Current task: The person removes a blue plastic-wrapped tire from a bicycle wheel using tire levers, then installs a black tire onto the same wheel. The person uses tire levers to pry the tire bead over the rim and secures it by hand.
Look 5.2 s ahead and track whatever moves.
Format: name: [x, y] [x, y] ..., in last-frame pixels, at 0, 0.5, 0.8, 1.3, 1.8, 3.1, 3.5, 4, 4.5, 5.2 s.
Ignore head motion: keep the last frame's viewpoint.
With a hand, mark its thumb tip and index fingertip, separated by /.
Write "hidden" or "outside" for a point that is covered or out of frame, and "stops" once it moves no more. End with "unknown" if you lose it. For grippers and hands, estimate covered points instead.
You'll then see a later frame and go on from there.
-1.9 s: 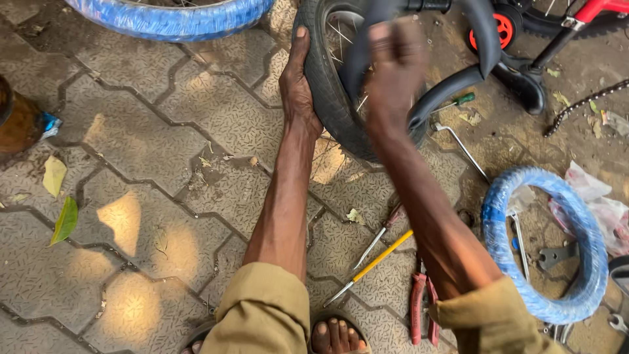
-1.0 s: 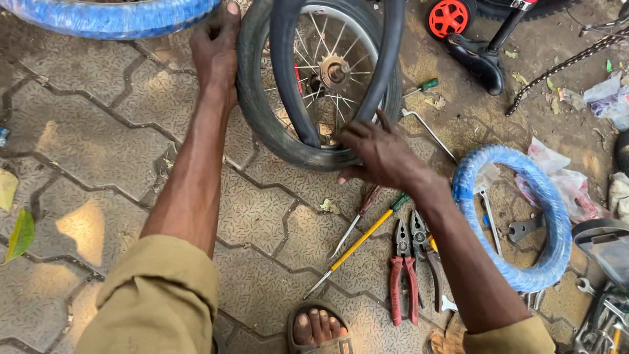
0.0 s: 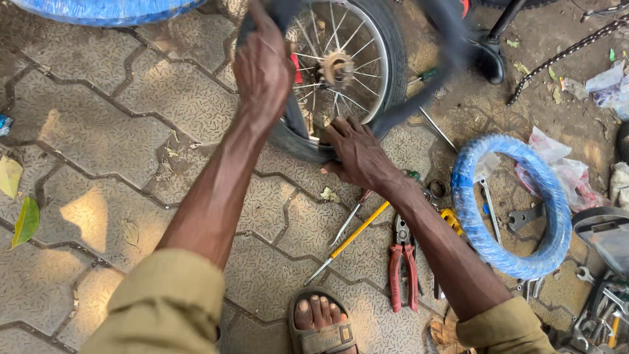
small spoked metal wheel rim: [329, 69] [326, 68] [320, 68] [321, 67] [326, 50] [367, 64] [377, 70] [369, 71] [371, 91] [337, 53]
black rubber tire: [322, 71] [321, 71] [314, 70] [313, 66] [325, 55] [374, 14] [384, 3] [382, 10] [376, 27] [349, 13]
black inner tube: [369, 59] [370, 58] [348, 61] [342, 46] [308, 59] stops
left hand: [291, 40]/[276, 7] [302, 149]/[305, 138] [301, 152]/[303, 139] [301, 150]/[296, 140] [266, 108]/[278, 96] [383, 38]/outside [404, 4]/outside outside outside [394, 1]/outside
right hand: [324, 175]/[324, 137] [316, 179]/[318, 130] [315, 172]/[316, 128] [316, 165]/[321, 138] [441, 61]/[442, 69] [425, 35]/outside outside outside outside outside

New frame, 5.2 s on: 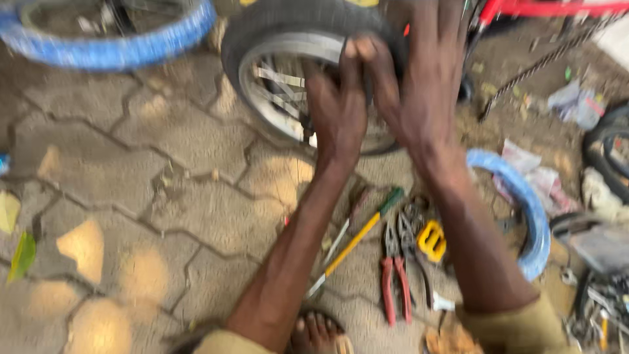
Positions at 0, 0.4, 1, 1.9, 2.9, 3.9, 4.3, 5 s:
small spoked metal wheel rim: [310, 90] [310, 100] [312, 109] [328, 84] [326, 96] [342, 115] [332, 117] [293, 145]
black rubber tire: [316, 59] [319, 73] [321, 85] [325, 49] [331, 63] [348, 88] [342, 90] [373, 90]
left hand: [354, 48]/[333, 37] [338, 69]/[335, 54] [347, 82]/[338, 75] [366, 38]/[365, 42] [365, 66]/[356, 80] [384, 71]/[383, 94] [370, 81]/[362, 123] [297, 159]/[288, 154]

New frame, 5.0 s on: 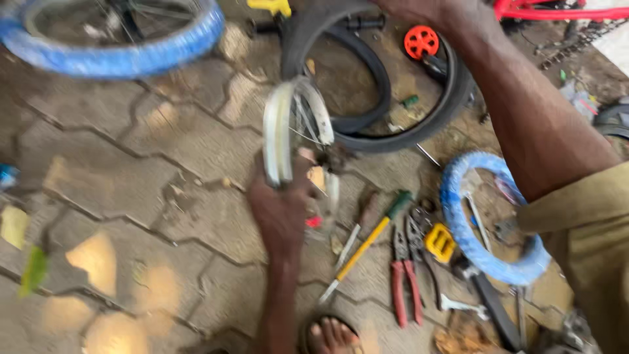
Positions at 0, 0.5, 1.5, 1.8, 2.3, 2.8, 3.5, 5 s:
small spoked metal wheel rim: [300, 143] [244, 133] [230, 140] [240, 127] [274, 126] [279, 124] [306, 130] [302, 127]
black rubber tire: [377, 86] [397, 86] hidden hidden hidden hidden hidden hidden
left hand: [303, 157]/[293, 152] [240, 128]/[225, 122] [238, 120]/[219, 104] [259, 103]/[237, 101] [283, 87]/[269, 90] [292, 78]/[274, 89] [254, 137]/[265, 128] [157, 145]/[153, 143]

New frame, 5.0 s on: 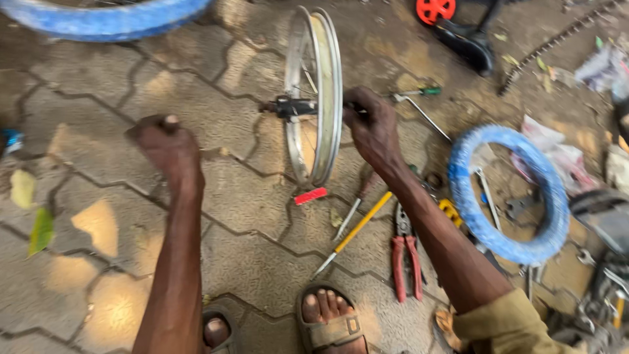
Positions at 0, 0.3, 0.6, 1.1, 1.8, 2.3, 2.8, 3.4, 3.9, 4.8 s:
small spoked metal wheel rim: [313, 101] [296, 106] [293, 107] [310, 113] [311, 111] [282, 98] [303, 118] [316, 118] [326, 118] [321, 118]
blue plastic-wrapped tire: [508, 194] [508, 194] [508, 194] [508, 194] [508, 194] [531, 198] [592, 140] [314, 120] [327, 118] [326, 114]
left hand: [176, 121]/[173, 118] [272, 46]/[254, 19] [304, 39]/[317, 19] [349, 66]/[334, 38] [334, 37]/[319, 28] [262, 58]/[229, 28] [256, 122]/[241, 96] [207, 110]/[245, 96] [274, 113]/[265, 106] [269, 131]/[259, 132]
right hand: [343, 112]/[340, 105] [331, 118]/[332, 112] [334, 115]/[334, 119] [383, 97]/[372, 93] [367, 100]/[364, 98] [445, 158]/[468, 157] [512, 166]/[539, 153] [372, 194]/[360, 159] [388, 163]/[377, 160] [390, 123]/[378, 126]

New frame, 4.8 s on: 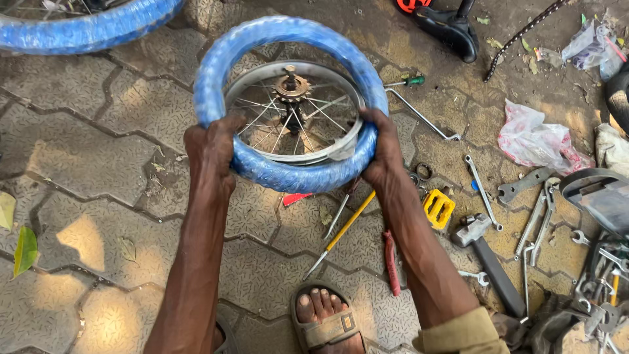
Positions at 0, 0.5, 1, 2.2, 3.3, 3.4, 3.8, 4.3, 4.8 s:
small spoked metal wheel rim: [293, 111] [293, 123] [292, 121] [291, 117] [304, 123] [300, 125] [293, 115] [288, 126] [286, 122]
blue plastic-wrapped tire: [291, 104] [289, 122] [282, 119] [272, 109] [283, 109] [283, 114] [283, 109] [280, 116] [272, 107]
left hand: [240, 127]/[231, 130] [238, 150]/[227, 154] [244, 160]/[237, 155] [231, 154]/[226, 154] [256, 168]/[248, 161] [258, 168]/[249, 163] [270, 178]/[268, 190] [229, 117]/[153, 125] [232, 83]/[229, 83]
right hand: [361, 112]/[351, 116] [358, 127]/[349, 123] [351, 107]/[356, 117] [337, 89]/[356, 53] [329, 85]/[344, 15] [330, 77]/[365, 10] [326, 168]/[347, 168] [337, 154]/[351, 144] [344, 134]/[359, 112]

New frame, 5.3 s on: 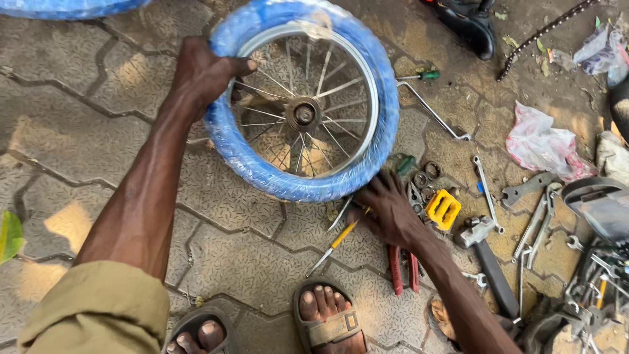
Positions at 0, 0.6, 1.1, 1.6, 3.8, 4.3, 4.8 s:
small spoked metal wheel rim: [303, 108] [300, 114] [296, 123] [298, 124] hidden hidden hidden
blue plastic-wrapped tire: [302, 100] [293, 111] [289, 118] [292, 122] hidden hidden hidden
screwdriver with dark red handle: [344, 209] [422, 174] [385, 242] [374, 206] [330, 170] [324, 207] [319, 229]
long yellow screwdriver with green handle: [358, 218] [358, 218] [397, 216] [389, 231] stops
left hand: [247, 70]/[236, 58] [251, 65]/[242, 54] [259, 61]/[251, 53] [264, 62]/[260, 57] unknown
right hand: [356, 215]/[354, 204] [416, 188]/[415, 191] [383, 251]/[384, 252] [396, 222]/[383, 201] [347, 183]/[348, 187] [332, 230]/[341, 227] [324, 256]/[331, 250]

